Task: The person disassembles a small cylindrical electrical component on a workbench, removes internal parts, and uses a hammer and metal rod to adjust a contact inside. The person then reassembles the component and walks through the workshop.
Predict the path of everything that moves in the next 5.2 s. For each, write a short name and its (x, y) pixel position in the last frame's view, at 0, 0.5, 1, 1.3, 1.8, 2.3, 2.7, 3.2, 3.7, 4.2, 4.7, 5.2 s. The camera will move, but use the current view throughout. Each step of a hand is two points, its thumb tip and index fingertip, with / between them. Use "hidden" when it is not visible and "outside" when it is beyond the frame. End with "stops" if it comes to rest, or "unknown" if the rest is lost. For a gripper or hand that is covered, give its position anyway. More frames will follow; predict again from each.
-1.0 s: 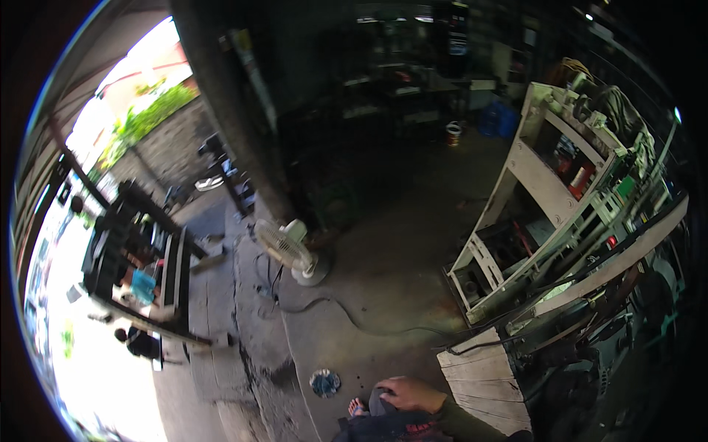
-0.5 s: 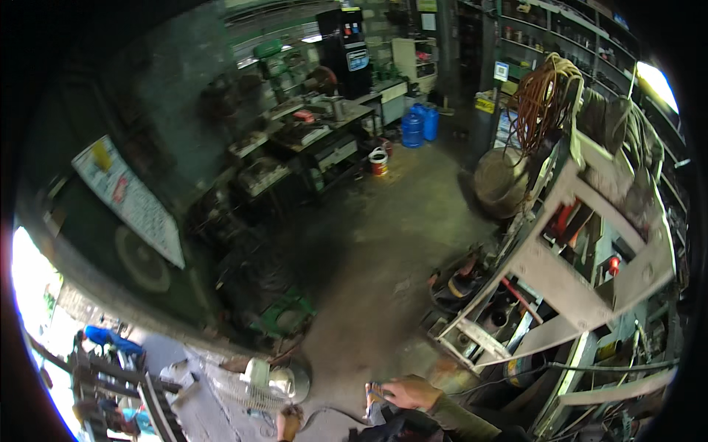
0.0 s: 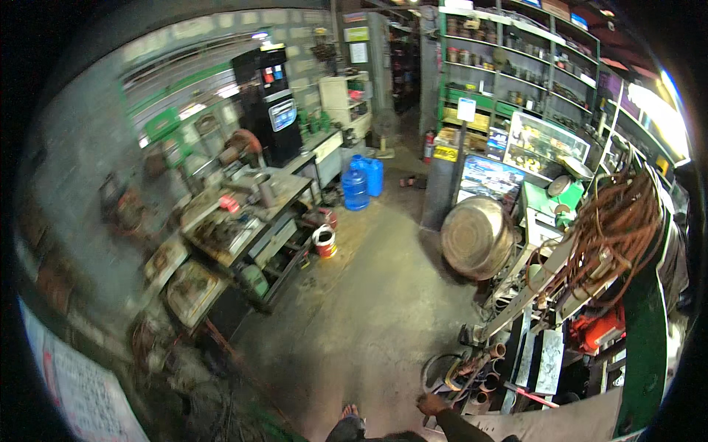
small dark cylindrical component: (313, 410) (303, 256) (343, 181) (358, 155) (380, 127) (395, 108) (400, 108) (423, 101) hidden hidden hidden hidden
left hand: outside (307, 259)/(308, 258) (343, 222)/(344, 223) (360, 157)/(361, 156) (370, 149)/(371, 152) (397, 108)/(396, 108) (403, 107)/(402, 109) (424, 101)/(425, 103) (449, 111)/(449, 114) (481, 118)/(480, 121) (514, 127)/(513, 129) (526, 133)/(524, 134)
right hand: (412, 407)/(416, 404) (430, 345)/(432, 352) (402, 208)/(406, 212) (408, 190)/(411, 196) (420, 135)/(421, 135) (420, 141)/(422, 145) (422, 126)/(424, 129) (431, 117)/(433, 120) (455, 123)/(456, 127) (488, 127)/(488, 131) (515, 139)/(515, 142) (546, 147)/(546, 150)

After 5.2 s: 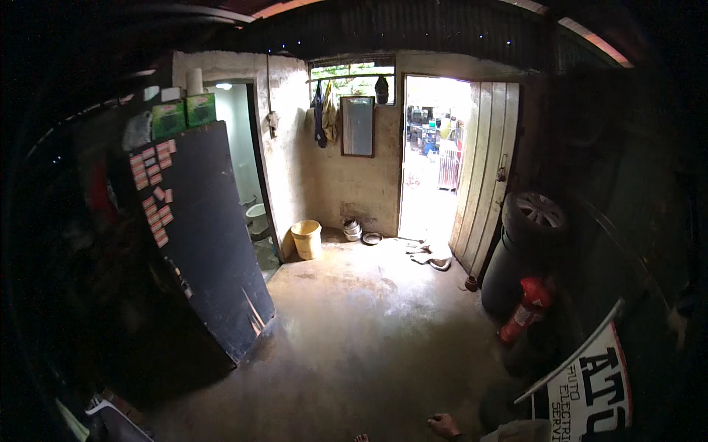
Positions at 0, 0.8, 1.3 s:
left hand: outside (284, 337)/(286, 344) (281, 260)/(283, 263)
right hand: (426, 424)/(426, 425) (373, 273)/(374, 276) (355, 262)/(356, 266)

